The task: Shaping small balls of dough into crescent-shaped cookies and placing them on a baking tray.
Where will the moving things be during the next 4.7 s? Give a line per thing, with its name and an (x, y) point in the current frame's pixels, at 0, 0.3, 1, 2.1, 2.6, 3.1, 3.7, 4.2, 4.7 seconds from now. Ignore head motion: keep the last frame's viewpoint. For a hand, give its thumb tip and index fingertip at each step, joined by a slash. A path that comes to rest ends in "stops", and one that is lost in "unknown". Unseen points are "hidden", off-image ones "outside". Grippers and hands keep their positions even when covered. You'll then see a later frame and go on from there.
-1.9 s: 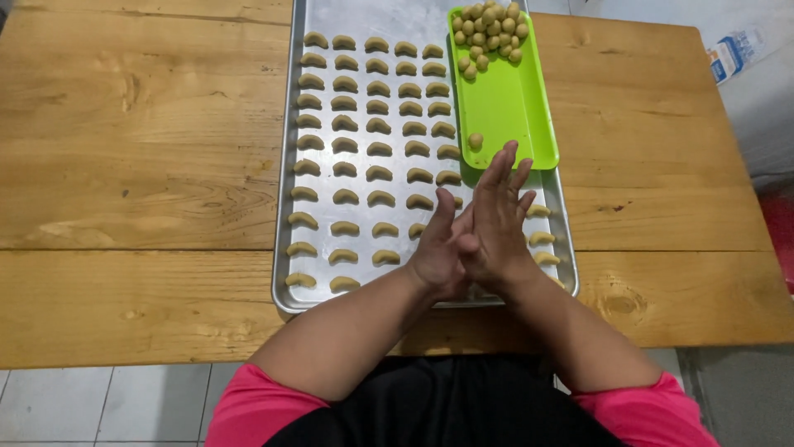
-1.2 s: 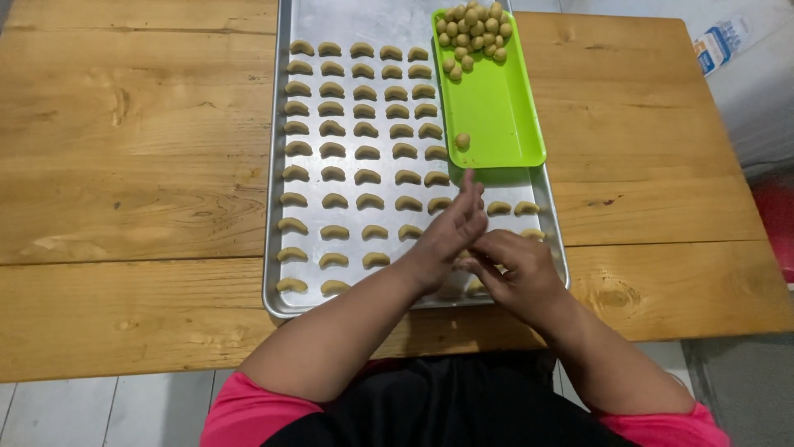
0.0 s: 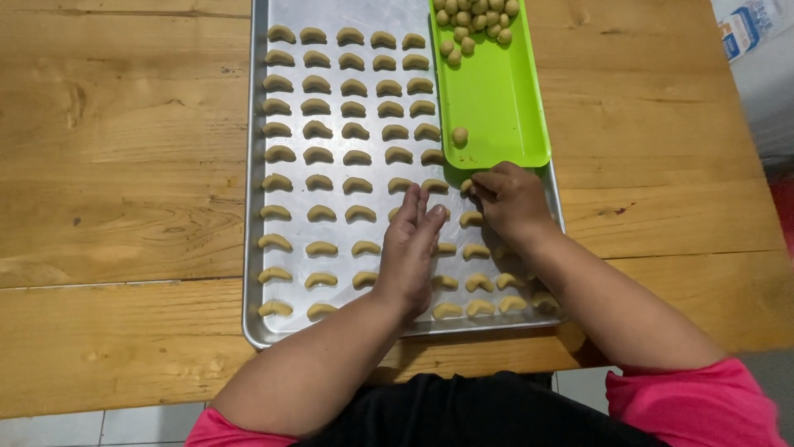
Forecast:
small piece of cookie dough: (460, 137) (460, 137) (459, 134) hidden hidden hidden hidden (439, 300) (445, 289)
left hand: (440, 206)/(411, 189) (444, 208)/(414, 191) (439, 208)/(424, 190) (402, 224)/(473, 211) (394, 223)/(469, 209) (387, 226)/(479, 211) (405, 254)/(479, 202) (410, 318)/(486, 198) (387, 248)/(488, 181)
right hand: (474, 186)/(473, 178) (470, 189)/(469, 180) (461, 141)/(457, 122) (425, 342)/(435, 209) (432, 286)/(499, 171) (423, 360)/(459, 221) (432, 325)/(489, 194) (428, 338)/(479, 197) (447, 277)/(511, 166)

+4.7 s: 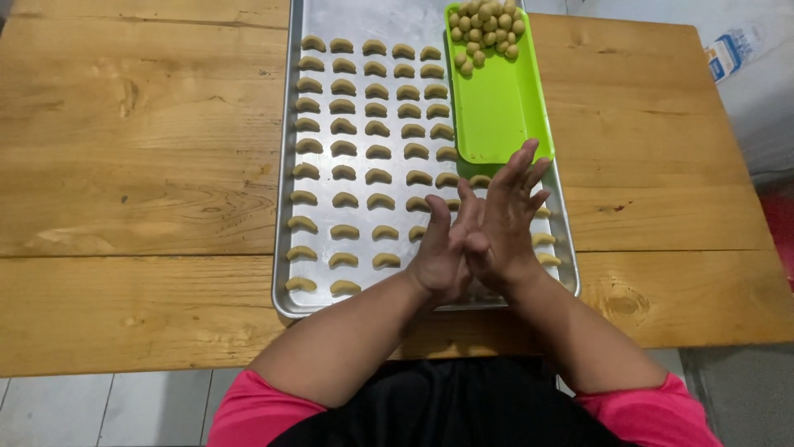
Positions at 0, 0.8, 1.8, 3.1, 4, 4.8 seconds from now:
green plastic tray: (498, 86) (498, 86) (498, 86) (499, 87) (531, 89) (638, 139)
small piece of cookie dough: (464, 257) (470, 248) (519, 183) (509, 183) stops
pile of dough balls: (485, 29) (485, 29) (485, 29) (485, 29) (500, 39) (596, 48)
left hand: (417, 212)/(502, 164) (421, 196)/(478, 184) (482, 205)/(459, 188) (479, 210)/(469, 195) (478, 134)/(462, 144) (553, 220)/(551, 175)
right hand: (466, 247)/(522, 154) (470, 256)/(473, 237) (522, 187)/(526, 173) (528, 169)/(521, 161) (551, 164)/(547, 162) (629, 181)/(657, 162)

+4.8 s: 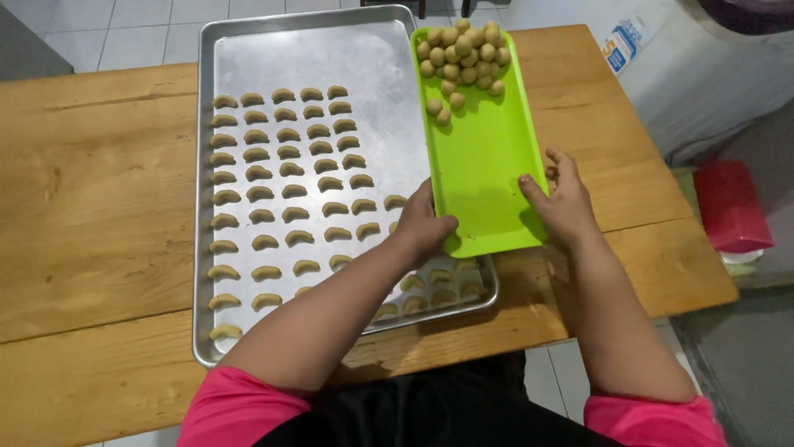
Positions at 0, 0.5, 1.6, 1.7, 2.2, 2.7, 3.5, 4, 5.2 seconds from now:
green plastic tray: (480, 143) (549, 203) (519, 217) stops
pile of dough balls: (463, 62) (527, 130) (486, 157) (492, 162) (507, 182) (495, 177) (498, 190) (506, 205) (508, 214)
left hand: (449, 227)/(447, 184) (513, 298)/(496, 266) (475, 278)/(474, 245) (472, 272)/(472, 244) (470, 265)/(470, 241) (465, 259)/(465, 238) stops
right hand: (525, 177)/(552, 154) (577, 231)/(581, 219) (483, 175)/(488, 140) (499, 179)/(500, 153) (514, 177)/(525, 140) (507, 213)/(507, 212) (490, 159)/(503, 144) (501, 191)/(498, 177) (473, 155)/(486, 144)

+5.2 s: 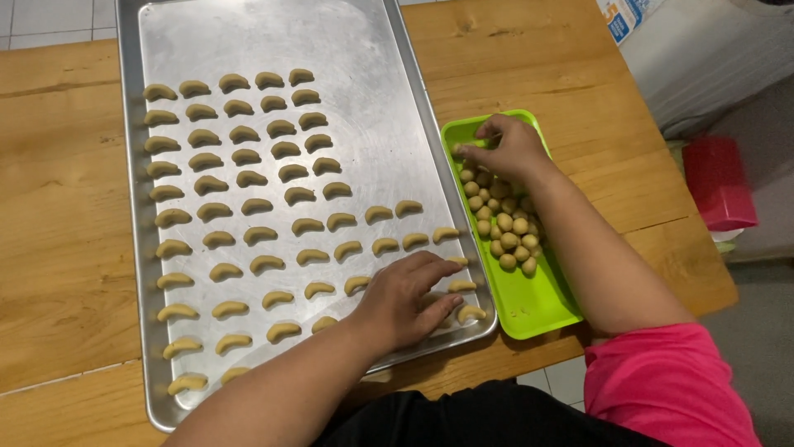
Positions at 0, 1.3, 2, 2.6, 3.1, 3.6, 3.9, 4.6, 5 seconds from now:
left hand: (460, 296)/(459, 270) outside/(269, 295) (211, 317)/(329, 239) (185, 351)/(323, 251) (223, 334)/(330, 247) (254, 311)/(357, 250) outside/(311, 277) (238, 427)/(319, 260) (228, 413)/(322, 257)
right hand: (464, 152)/(478, 137) (317, 374)/(329, 233) (300, 429)/(319, 285) (312, 402)/(337, 260) (317, 403)/(329, 254) (330, 275)/(372, 224) (317, 355)/(370, 221) (322, 371)/(364, 228) (321, 303)/(387, 211)

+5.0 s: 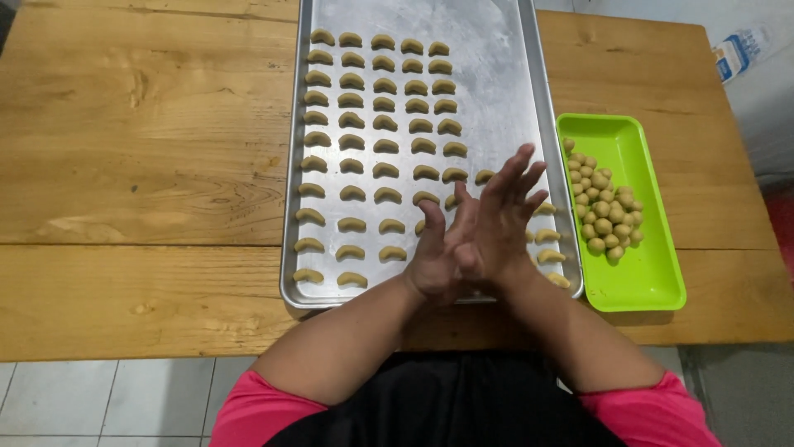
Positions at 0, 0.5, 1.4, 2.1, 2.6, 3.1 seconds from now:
small piece of cookie dough: hidden (455, 254) hidden (539, 175) stops
left hand: (409, 267)/(490, 172) (426, 272)/(494, 172) (527, 254)/(497, 187) (491, 223)/(475, 190) stops
right hand: (437, 232)/(519, 163) (441, 281)/(485, 172) (492, 263)/(503, 285) (543, 180)/(542, 173) stops

